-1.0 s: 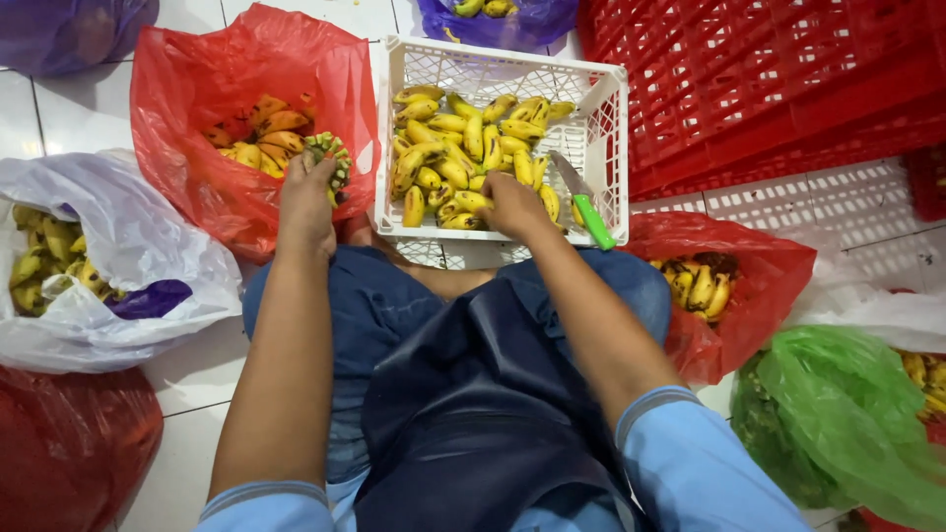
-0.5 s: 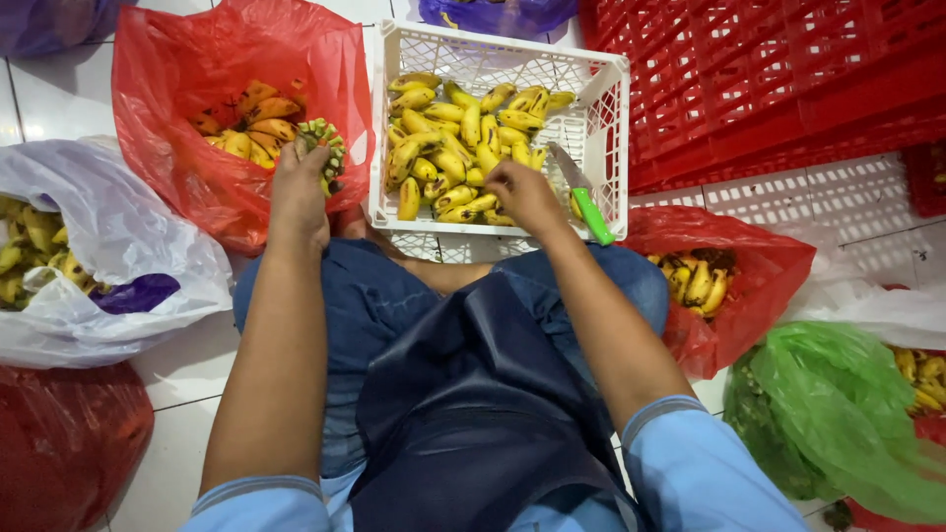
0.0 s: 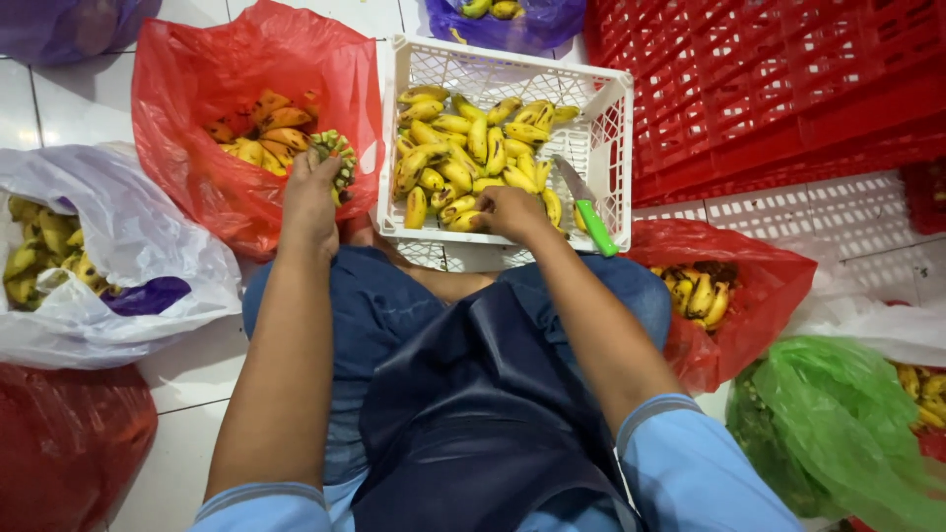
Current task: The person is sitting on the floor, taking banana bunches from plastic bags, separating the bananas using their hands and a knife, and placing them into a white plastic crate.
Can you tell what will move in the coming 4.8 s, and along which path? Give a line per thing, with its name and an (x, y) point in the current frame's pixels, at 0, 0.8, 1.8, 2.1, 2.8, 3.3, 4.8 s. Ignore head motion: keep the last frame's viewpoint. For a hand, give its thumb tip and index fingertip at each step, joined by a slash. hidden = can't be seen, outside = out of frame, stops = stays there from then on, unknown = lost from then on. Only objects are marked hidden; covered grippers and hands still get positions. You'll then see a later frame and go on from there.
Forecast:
green banana stalk with cut stubs: (334, 155) (330, 154) (85, 203) outside hidden hidden hidden
green-handled knife: (585, 205) (585, 205) (585, 205) (585, 205) (585, 205) (566, 193) (564, 207)
single yellow banana: (481, 191) (481, 156) hidden hidden hidden hidden hidden
dark red plastic bag of stalks: (69, 445) (69, 445) (69, 445) (69, 445) outside hidden outside
bright red plastic bag of bananas: (257, 126) (257, 126) (257, 126) (257, 126) (257, 126) (257, 126) (214, 149)
left hand: (334, 151)/(324, 149) (331, 153)/(322, 151) (99, 207)/(86, 196) outside outside unknown
right hand: (479, 221)/(480, 214) (512, 163)/(501, 146) (579, 196)/(574, 199) (628, 193)/(617, 203) (621, 193)/(608, 201) (569, 220)/(581, 214) (567, 243)/(574, 228)

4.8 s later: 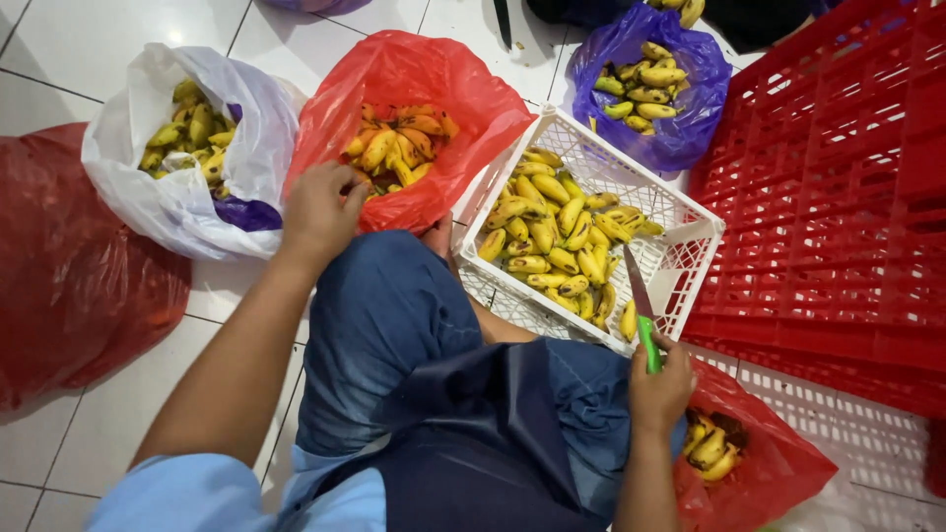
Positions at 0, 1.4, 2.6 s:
bunch of ripe bananas: (386, 154) (392, 165) (402, 179)
left hand: (364, 189)/(360, 192) (395, 194)/(393, 191) (390, 198)/(390, 189)

